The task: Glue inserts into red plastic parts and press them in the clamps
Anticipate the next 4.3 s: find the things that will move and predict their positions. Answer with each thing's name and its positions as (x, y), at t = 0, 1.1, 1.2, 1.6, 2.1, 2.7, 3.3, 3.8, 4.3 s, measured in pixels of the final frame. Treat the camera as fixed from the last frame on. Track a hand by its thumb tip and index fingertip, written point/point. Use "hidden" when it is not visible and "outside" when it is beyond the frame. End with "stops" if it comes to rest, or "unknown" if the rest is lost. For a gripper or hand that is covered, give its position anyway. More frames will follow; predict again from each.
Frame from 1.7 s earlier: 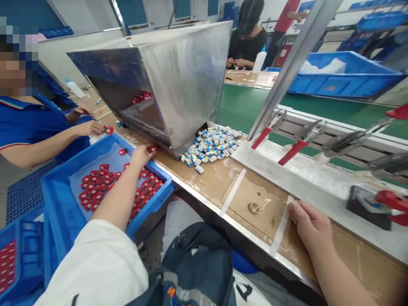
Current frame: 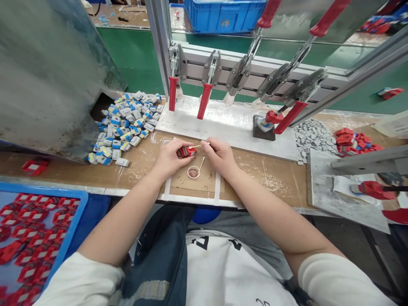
red plastic part: (186, 152) (186, 151) (187, 151) (187, 151) (153, 164) (134, 170) (199, 131) (192, 140) (196, 141)
grey and blue insert: hidden hidden hidden hidden hidden (139, 118) (213, 130) (204, 140) (203, 139)
left hand: (193, 156)/(193, 148) (192, 155)/(194, 147) (192, 155)/(194, 147) (192, 155)/(194, 147) (162, 166)/(157, 152) (140, 175)/(135, 160) (206, 141)/(199, 123) (199, 128)/(195, 140) (205, 124)/(200, 144)
right hand: (201, 142)/(205, 153) (201, 143)/(206, 153) (202, 142)/(209, 153) (202, 145)/(212, 155) (182, 149)/(188, 153) (138, 126)/(133, 119) (212, 134)/(210, 125) (208, 145)/(198, 142) (209, 146)/(201, 139)

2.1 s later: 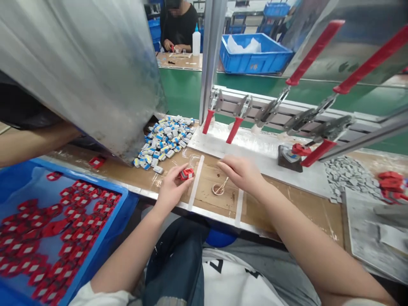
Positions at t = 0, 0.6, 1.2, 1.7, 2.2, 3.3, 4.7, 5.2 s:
red plastic part: (186, 174) (162, 179) (242, 152) (234, 158) (241, 162) (354, 182) (333, 161) (327, 149)
red plastic part with insert: (300, 150) (300, 150) (300, 150) (300, 150) (300, 150) (300, 150) (316, 147) hidden
grey and blue insert: hidden (179, 136) (243, 154) (235, 161) (234, 160) (307, 173) hidden hidden
left hand: (194, 178)/(190, 165) (178, 181)/(174, 168) (236, 162)/(230, 146) (231, 151)/(224, 160) (237, 148)/(229, 164) (326, 168)/(305, 168) (311, 144)/(309, 158) (313, 151)/(303, 140)
right hand: (214, 165)/(216, 170) (178, 142)/(175, 136) (243, 157)/(240, 149) (237, 166)/(230, 162) (238, 167)/(234, 160) (357, 141)/(333, 139) (310, 152)/(311, 140) (309, 157)/(312, 142)

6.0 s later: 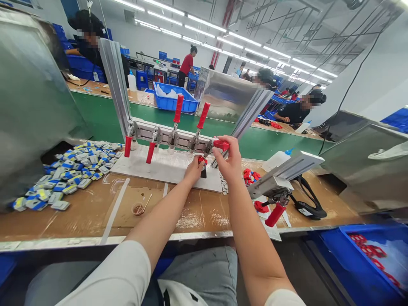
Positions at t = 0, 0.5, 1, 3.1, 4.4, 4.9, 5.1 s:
red toggle clamp handle: (221, 145) (213, 165) (211, 164) (207, 165) stops
right hand: (216, 150)/(219, 142) (209, 169)/(204, 164) (208, 170)/(202, 163) (161, 205)/(166, 211) (147, 183)/(153, 191) (150, 183)/(154, 191) (151, 184)/(157, 192)

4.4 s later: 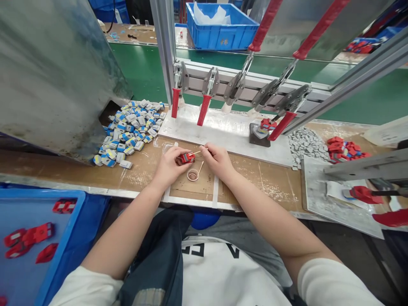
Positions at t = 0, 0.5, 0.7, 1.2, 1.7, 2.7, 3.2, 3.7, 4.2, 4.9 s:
red plastic part: (186, 158) (186, 159) (186, 158) (187, 158) (148, 176) (160, 169) (176, 163) (178, 163) (178, 163) (151, 175)
wooden glue swab: (196, 153) (199, 152) (200, 154) (200, 153) (189, 177) (189, 177) (197, 171) (190, 158) (187, 161) (193, 175)
left hand: (191, 163)/(192, 154) (192, 163)/(192, 154) (192, 163)/(193, 154) (192, 162)/(194, 154) (156, 181)/(151, 169) (167, 175)/(162, 164) (183, 169)/(179, 159) (184, 169)/(182, 159) (184, 168)/(183, 159) (160, 180)/(152, 170)
right hand: (200, 148)/(205, 157) (202, 148)/(207, 157) (203, 149)/(211, 158) (201, 149)/(209, 160) (172, 150)/(174, 152) (189, 151)/(206, 157) (194, 169)/(213, 173) (189, 150)/(206, 162) (188, 153)/(206, 163) (177, 151)/(189, 157)

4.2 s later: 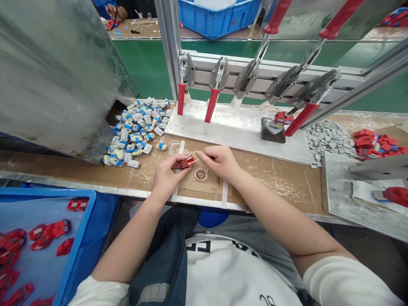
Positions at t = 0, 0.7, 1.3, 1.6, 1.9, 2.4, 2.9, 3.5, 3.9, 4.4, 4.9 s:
red plastic part: (186, 162) (158, 175) (145, 180) (187, 177) (234, 181) (315, 175) (389, 189) (400, 183) outside (381, 176) (396, 190)
grey and blue insert: (161, 146) (161, 146) (164, 157) (201, 175) (252, 181) (322, 190) (354, 184) (386, 177) outside hidden hidden
wooden glue swab: (195, 161) (201, 175) hidden hidden hidden hidden hidden hidden hidden hidden hidden
left hand: (192, 168)/(190, 158) (168, 180)/(159, 170) (152, 187)/(144, 173) (194, 188)/(187, 168) (238, 192)/(234, 165) (333, 199)/(315, 166) outside/(379, 170) outside/(406, 175) outside outside/(392, 180) outside
right hand: (195, 152)/(215, 162) (184, 151)/(196, 156) (160, 165)/(159, 155) (201, 185)/(199, 173) (251, 185)/(253, 176) (334, 209)/(367, 209) unknown

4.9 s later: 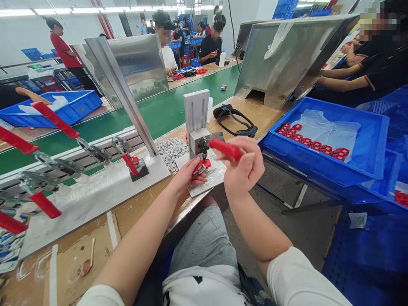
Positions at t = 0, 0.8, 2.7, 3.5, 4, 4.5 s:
red plastic part: (195, 171) (195, 171) (204, 162) (203, 163) (200, 166) (200, 166)
red plastic part with insert: (205, 163) (205, 162) (234, 189) (194, 175) (175, 169) hidden
red toggle clamp handle: (226, 149) (204, 109) (230, 168) (215, 166) stops
left hand: (201, 156)/(203, 161) (200, 161)/(197, 165) (210, 166)/(207, 158) (211, 167)/(207, 160) (146, 245)/(150, 237) (94, 292)/(101, 276)
right hand: (246, 152)/(227, 132) (208, 157)/(202, 158) (230, 181)/(233, 168) (212, 175)/(215, 177) (174, 153)/(171, 164) (154, 136)/(151, 142)

